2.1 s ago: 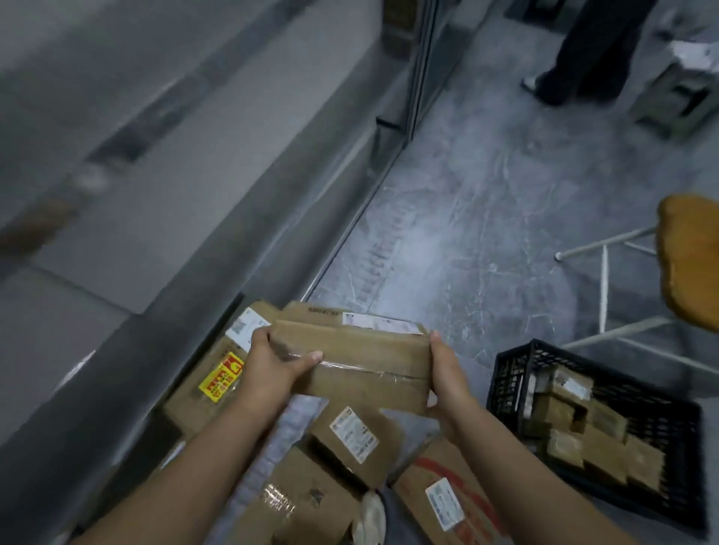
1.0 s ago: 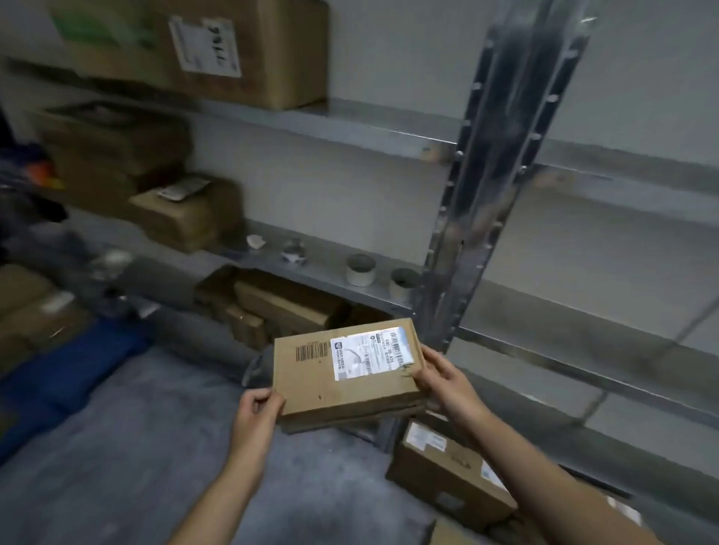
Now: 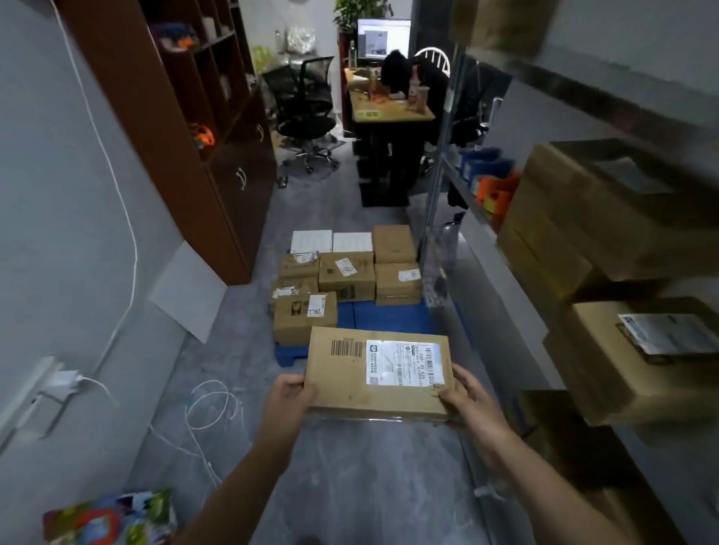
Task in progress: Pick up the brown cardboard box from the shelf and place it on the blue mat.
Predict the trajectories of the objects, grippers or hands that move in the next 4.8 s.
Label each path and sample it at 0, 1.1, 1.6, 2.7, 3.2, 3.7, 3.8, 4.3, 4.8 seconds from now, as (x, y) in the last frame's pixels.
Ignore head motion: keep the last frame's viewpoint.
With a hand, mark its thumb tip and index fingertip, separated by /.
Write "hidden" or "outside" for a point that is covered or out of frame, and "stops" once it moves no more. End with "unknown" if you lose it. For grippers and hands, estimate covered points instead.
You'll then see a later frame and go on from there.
flat brown box with barcode and white-blue label: (380, 373) (371, 235) (371, 280) (363, 285) (363, 285) (363, 285) (363, 285) hidden hidden
left hand: (313, 385)/(311, 384) (339, 249)/(340, 250) (352, 290)/(352, 292) (354, 269)/(347, 266) (342, 139)/(334, 126) (330, 108)/(330, 90) (336, 110)/(338, 90) (416, 120)/(440, 92) (490, 485)/(619, 481)
right hand: (438, 389)/(445, 363) (396, 246)/(398, 239) (391, 286)/(393, 281) (372, 269)/(374, 267) (368, 147)/(375, 138) (354, 104)/(370, 94) (360, 108)/(378, 97) (436, 131)/(481, 114) outside

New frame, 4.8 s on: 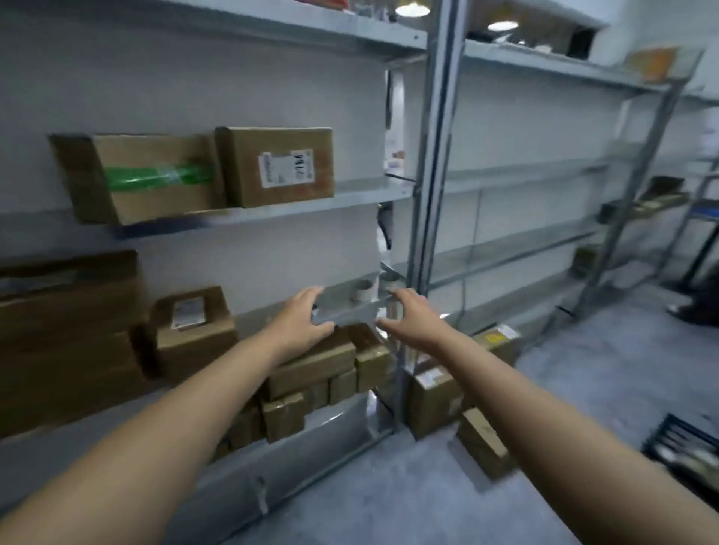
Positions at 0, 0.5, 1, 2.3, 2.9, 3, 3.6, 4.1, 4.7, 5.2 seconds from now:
small brown box with white-orange label: hidden (540, 426) (540, 426) (540, 426) (542, 425) (545, 424) (567, 302) (554, 264) (524, 282) (449, 385)
left hand: (334, 322)/(321, 287) (518, 320)/(513, 292) (571, 312)/(572, 292) (559, 357)/(551, 352) (535, 416)/(523, 408) (540, 415)/(525, 407) (560, 298)/(542, 292) (548, 266)/(526, 264) (522, 287)/(500, 290) (459, 407)/(439, 437)
right hand: (375, 319)/(388, 288) (569, 345)/(592, 328) (609, 329)/(633, 325) (585, 371)/(591, 375) (551, 432)/(556, 440) (552, 427)/(559, 437) (587, 302)/(589, 304) (574, 258)/(572, 256) (540, 275)/(530, 275) (454, 360)/(435, 357)

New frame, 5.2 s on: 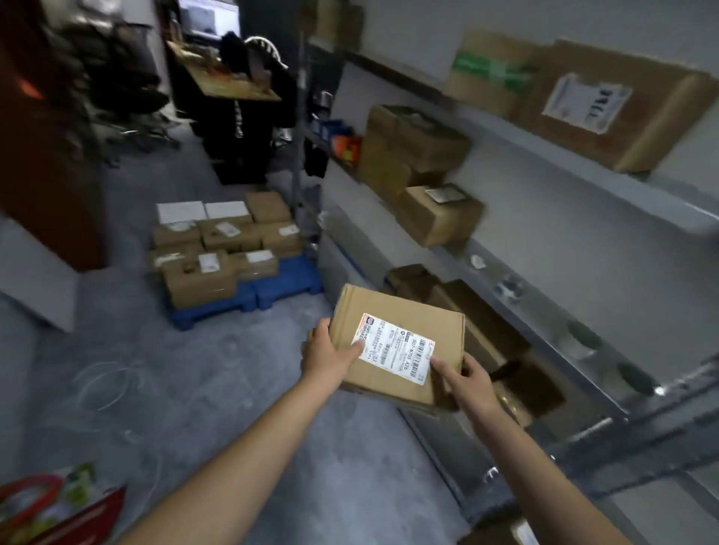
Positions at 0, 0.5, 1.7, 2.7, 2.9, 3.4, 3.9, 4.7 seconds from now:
small brown box with white-orange label: (397, 347) (283, 284) (272, 195) (250, 243) (250, 244) (250, 226) (250, 226) hidden
left hand: (363, 339)/(336, 322) (256, 285)/(234, 280) (256, 196)/(246, 193) (238, 243)/(226, 242) (238, 245)/(225, 244) (245, 201)/(238, 198) (233, 88)/(223, 79) (337, 110)/(351, 97)
right hand: (432, 359)/(443, 353) (311, 279)/(324, 278) (287, 194)/(295, 196) (265, 239)/(268, 238) (265, 241)/(267, 239) (258, 196)/(258, 194) (249, 81)/(257, 79) (352, 119)/(374, 120)

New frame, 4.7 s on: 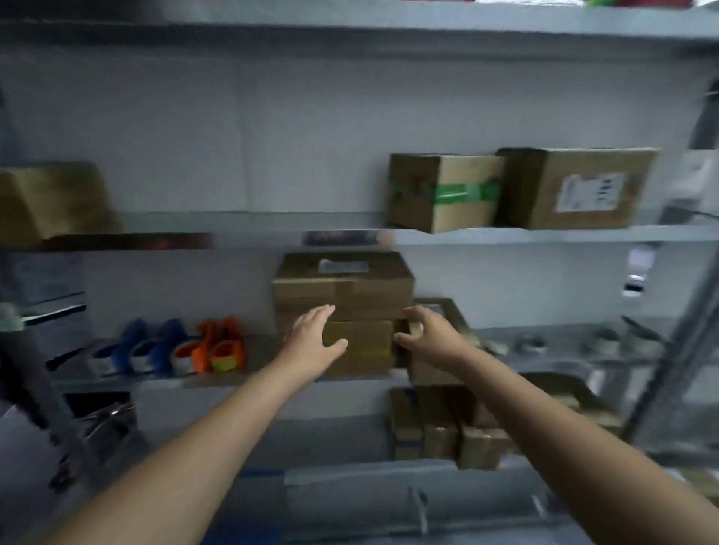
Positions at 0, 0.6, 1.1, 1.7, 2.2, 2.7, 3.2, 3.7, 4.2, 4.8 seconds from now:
left hand: (346, 338)/(333, 303) outside outside outside outside outside outside outside outside outside
right hand: (394, 335)/(404, 311) outside outside outside outside outside outside outside outside outside

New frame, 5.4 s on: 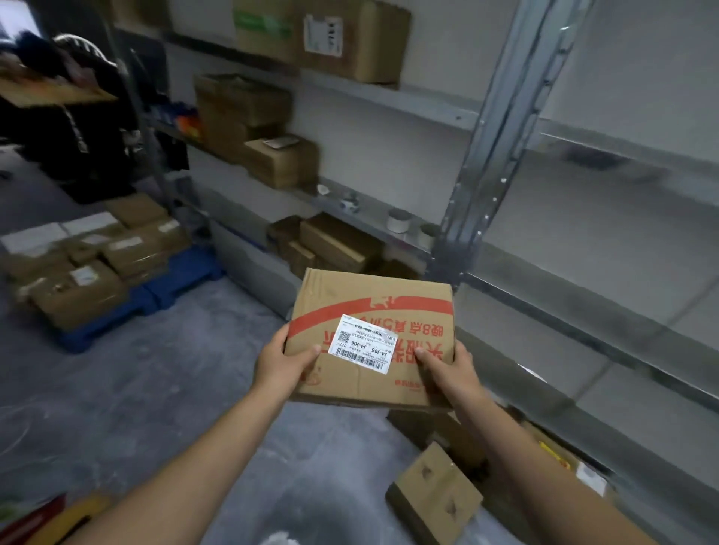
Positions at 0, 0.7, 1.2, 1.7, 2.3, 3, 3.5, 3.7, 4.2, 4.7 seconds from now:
brown box with red stripe and print: (372, 338) (194, 255) (154, 210) (63, 180) (15, 165) outside (0, 210) (7, 217) (6, 210) outside
left hand: (321, 343)/(305, 323) (150, 268)/(134, 261) (120, 222)/(100, 217) (25, 188)/(12, 188) outside outside outside outside outside (0, 172)/outside
right hand: (415, 347)/(433, 341) (224, 247)/(237, 242) (184, 201)/(194, 195) (94, 172)/(108, 167) (44, 160)/(52, 155) (18, 171)/(24, 167) (38, 215)/(43, 209) (45, 221)/(49, 215) (38, 217)/(40, 213) (18, 173)/(41, 175)

